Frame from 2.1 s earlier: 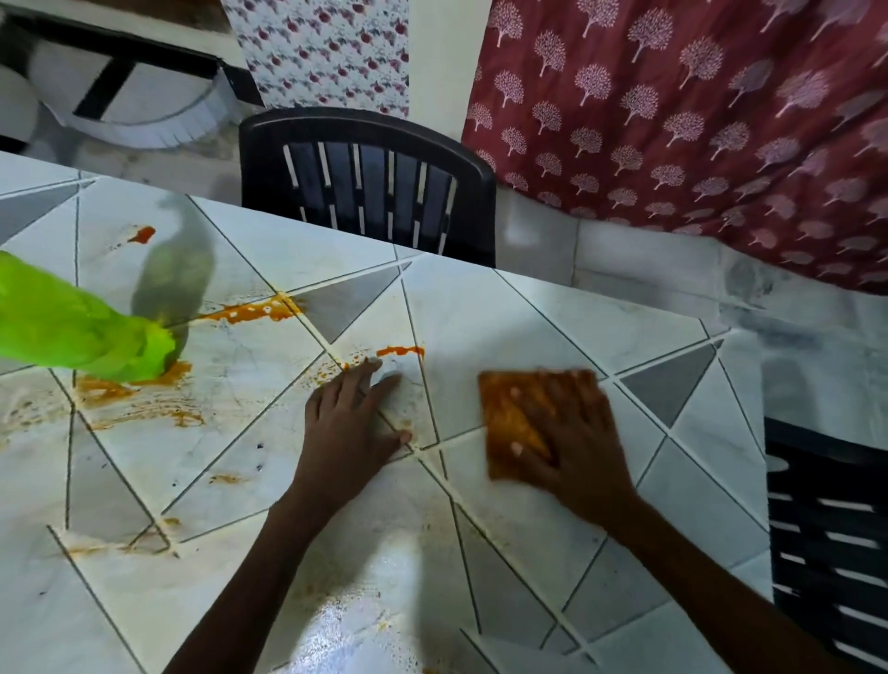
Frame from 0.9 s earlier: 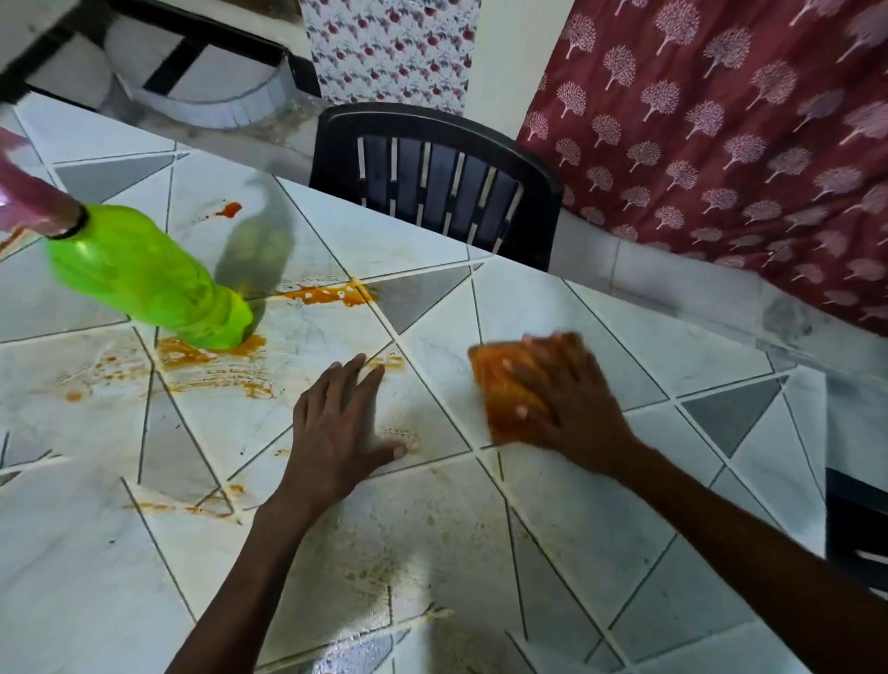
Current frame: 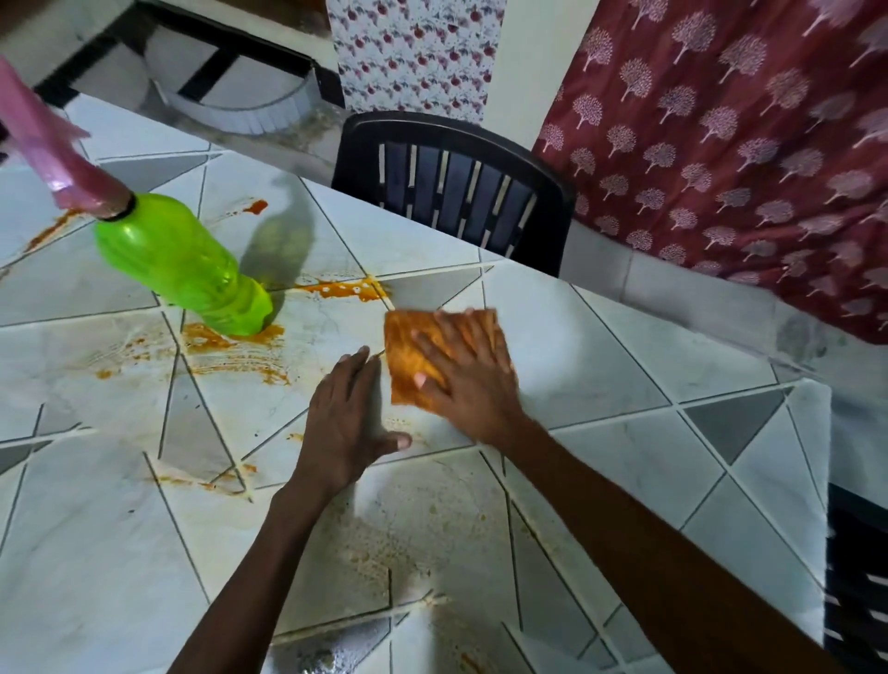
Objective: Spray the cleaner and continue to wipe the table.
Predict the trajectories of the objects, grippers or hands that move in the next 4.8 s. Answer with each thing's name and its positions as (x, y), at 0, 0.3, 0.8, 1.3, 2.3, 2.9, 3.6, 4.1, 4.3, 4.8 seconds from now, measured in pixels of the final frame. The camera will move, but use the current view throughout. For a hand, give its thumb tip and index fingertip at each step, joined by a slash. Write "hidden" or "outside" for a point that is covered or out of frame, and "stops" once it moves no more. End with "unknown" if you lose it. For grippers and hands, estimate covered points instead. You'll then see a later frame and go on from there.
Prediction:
orange cleaning cloth: (444, 357) (510, 392) (479, 444) (455, 500) (620, 442) (689, 478) (732, 617) (752, 481) (784, 665) (809, 481)
left hand: (421, 434)/(374, 368) (381, 468)/(344, 388) (366, 474)/(326, 394) (363, 486)/(325, 397) (453, 481)/(432, 415) (512, 542)/(495, 453) (626, 596)/(631, 482) (627, 605)/(654, 496) (628, 607)/(649, 492) (622, 612)/(639, 499)
right hand: (421, 373)/(422, 328) (503, 404)/(494, 359) (476, 471)/(457, 421) (442, 532)/(434, 473) (605, 454)/(618, 418) (650, 490)/(682, 448) (692, 630)/(717, 573) (712, 494)/(742, 452) (735, 673)/(770, 618) (781, 494)/(816, 462)

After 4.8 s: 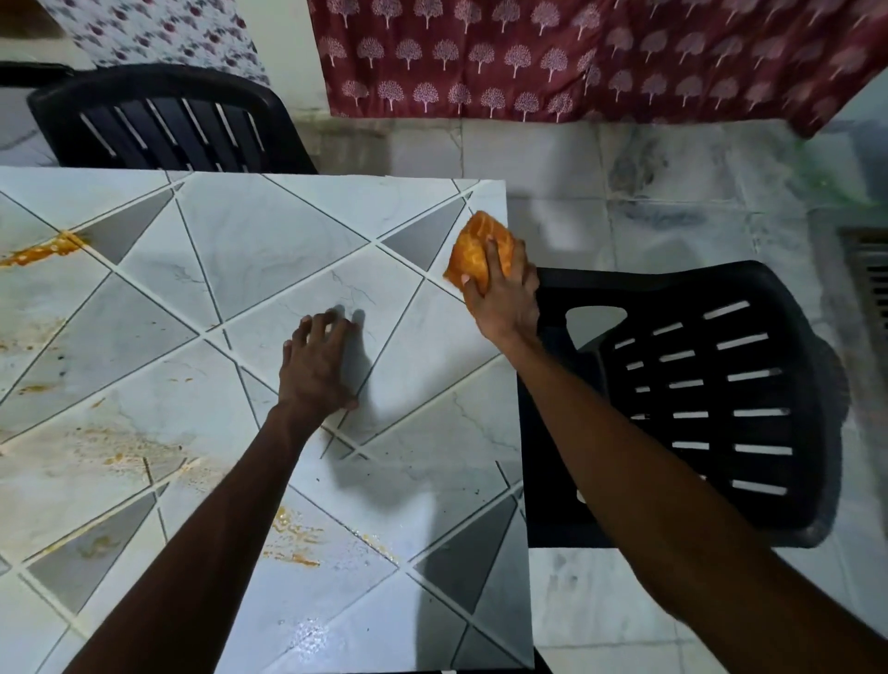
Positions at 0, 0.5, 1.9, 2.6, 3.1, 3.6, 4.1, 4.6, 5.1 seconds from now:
orange cleaning cloth: (487, 258) (503, 399) (394, 370) (261, 318) (260, 370) (175, 444) (82, 474) (37, 465) (60, 464)
left hand: (356, 414)/(346, 324) (356, 412)/(346, 324) (237, 416)/(235, 378) (70, 440)/(76, 415) (21, 461)/(39, 433) outside outside outside outside
right hand: (466, 277)/(493, 242) (470, 423)/(496, 374) (352, 389)/(385, 346) (226, 338)/(250, 294) (233, 401)/(248, 351) (171, 487)/(152, 435) (81, 516)/(43, 466) (28, 507)/outside (47, 511)/(26, 458)

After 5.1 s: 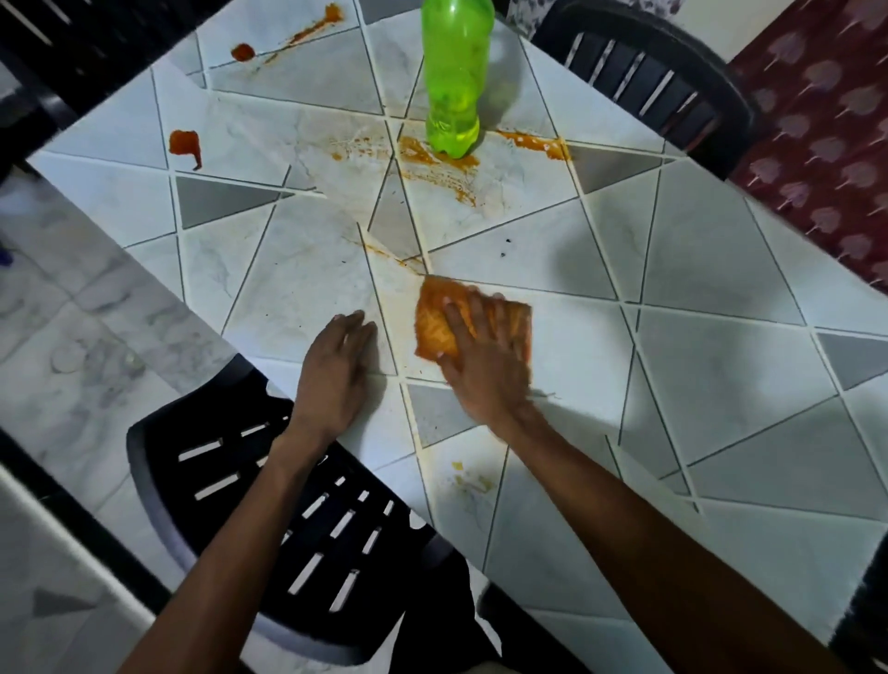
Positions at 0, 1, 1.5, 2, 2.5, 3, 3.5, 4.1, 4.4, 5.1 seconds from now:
orange cleaning cloth: (472, 327) (655, 443) (716, 508) (791, 618) outside (742, 587) (780, 631) outside outside (677, 665)
left hand: (357, 368)/(367, 331) (538, 443)/(543, 403) (653, 508)/(648, 458) (682, 568)/(680, 480) (681, 570)/(683, 491) (654, 582)/(655, 561) (590, 517)/(593, 484) (619, 570)/(617, 514) (619, 559)/(619, 514) (534, 534)/(544, 492)
right hand: (441, 354)/(452, 303) (619, 460)/(647, 418) (677, 523)/(705, 479) (742, 610)/(795, 579) outside (695, 589)/(740, 550) (733, 614)/(787, 597) outside outside outside/(652, 629)

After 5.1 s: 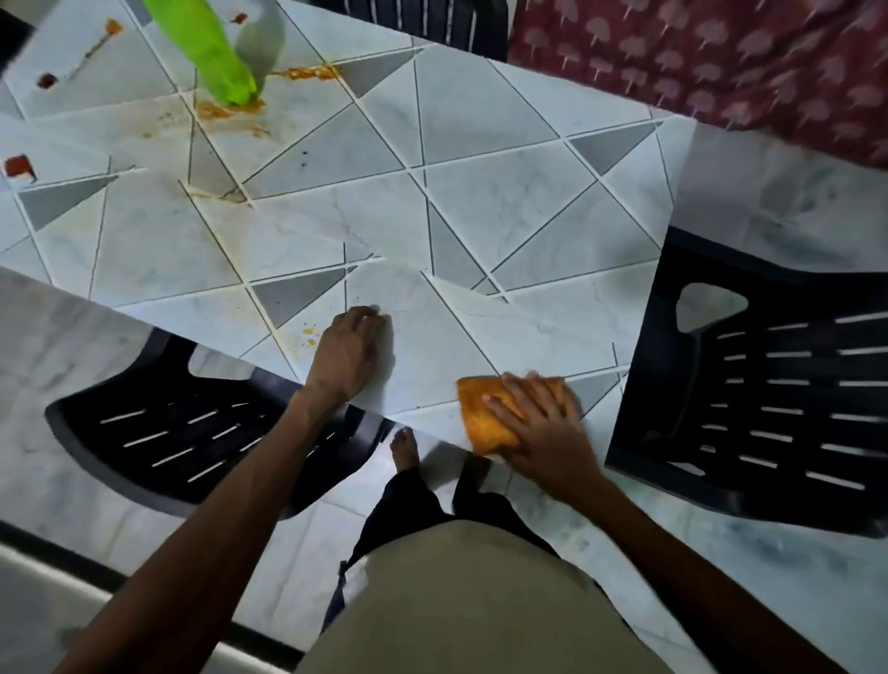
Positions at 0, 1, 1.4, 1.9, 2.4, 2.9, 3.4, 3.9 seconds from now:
orange cleaning cloth: (513, 413) (509, 290) (369, 345) (392, 307) (507, 413) (412, 418) (589, 485) (470, 402)
left hand: (370, 353)/(378, 326) (337, 307)/(325, 281) (288, 293)/(295, 274) (304, 303)/(301, 278) (391, 347)/(382, 311) (402, 348)/(390, 314) (454, 371)/(428, 323) (390, 366)/(395, 335)
right hand: (496, 448)/(490, 396) (478, 296)/(510, 267) (347, 379)/(347, 332) (367, 331)/(376, 292) (480, 436)/(496, 390) (405, 453)/(382, 404) (579, 517)/(598, 459) (443, 436)/(440, 379)

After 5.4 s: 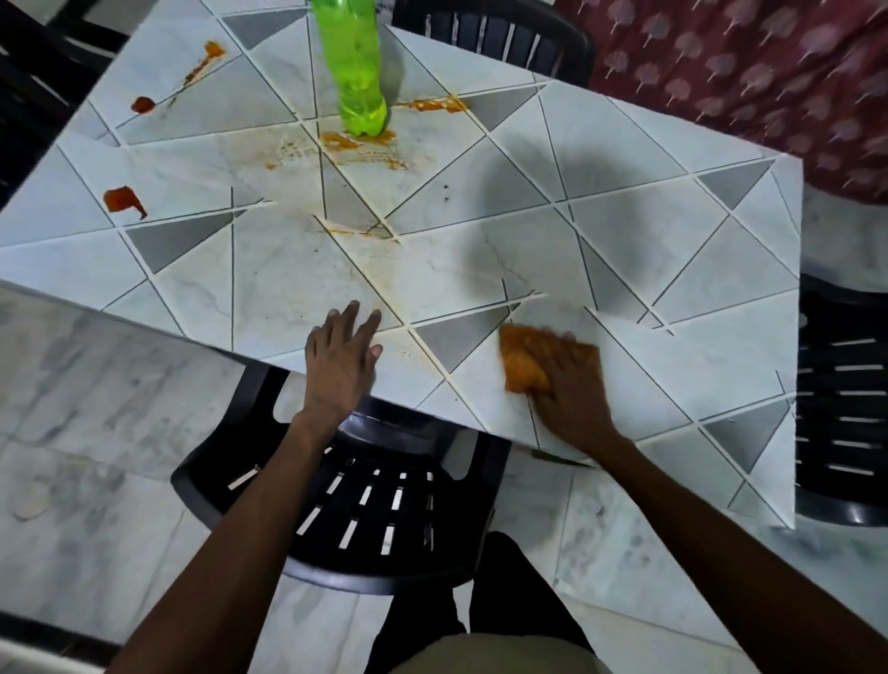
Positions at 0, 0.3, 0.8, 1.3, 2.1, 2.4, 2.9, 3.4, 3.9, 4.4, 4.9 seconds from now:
orange cleaning cloth: (548, 364) (448, 307) (546, 384) (570, 426) (413, 404) (422, 333) (417, 286) (461, 335) (421, 371) (329, 386) (433, 349)
left hand: (374, 344)/(372, 319) (367, 348)/(371, 318) (364, 354)/(371, 317) (367, 347)/(370, 318) (324, 312)/(324, 282) (331, 301)/(336, 272) (331, 297)/(337, 267) (330, 302)/(338, 268) (301, 309)/(326, 276) (299, 309)/(325, 278) (321, 299)/(337, 274)
right hand: (530, 390)/(529, 343) (427, 337)/(424, 287) (516, 411)/(526, 359) (549, 466)/(547, 407) (381, 434)/(390, 376) (390, 341)/(414, 293) (390, 303)/(408, 253) (429, 338)/(462, 305) (390, 375)/(434, 349) (337, 377)/(347, 359) (505, 352)/(459, 322)

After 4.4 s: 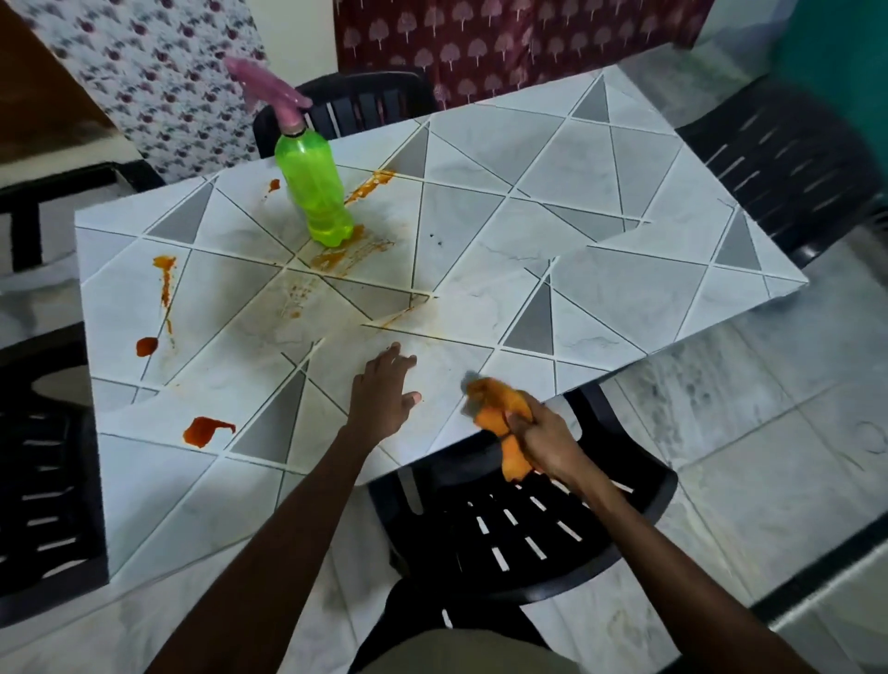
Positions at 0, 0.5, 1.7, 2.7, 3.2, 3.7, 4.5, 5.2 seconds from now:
orange cleaning cloth: (505, 421) (546, 342) (566, 316) stops
green spray bottle with pink nozzle: (311, 172) (311, 172) (311, 172) (294, 166) (399, 283) (378, 285) (244, 323) (304, 434)
left hand: (414, 397)/(411, 361) (425, 376)/(420, 350) (388, 317)/(388, 306) (277, 288)/(255, 245) (278, 287)/(255, 245) (276, 288)/(257, 246) (144, 308)/(129, 306) (161, 413)/(105, 391)
right hand: (507, 410)/(499, 393) (601, 301)/(551, 308) (504, 280)/(517, 265) (235, 70)/(246, 66) (360, 167)/(362, 176) (357, 197)/(354, 173) (151, 220)/(146, 235) (192, 371)/(186, 379)

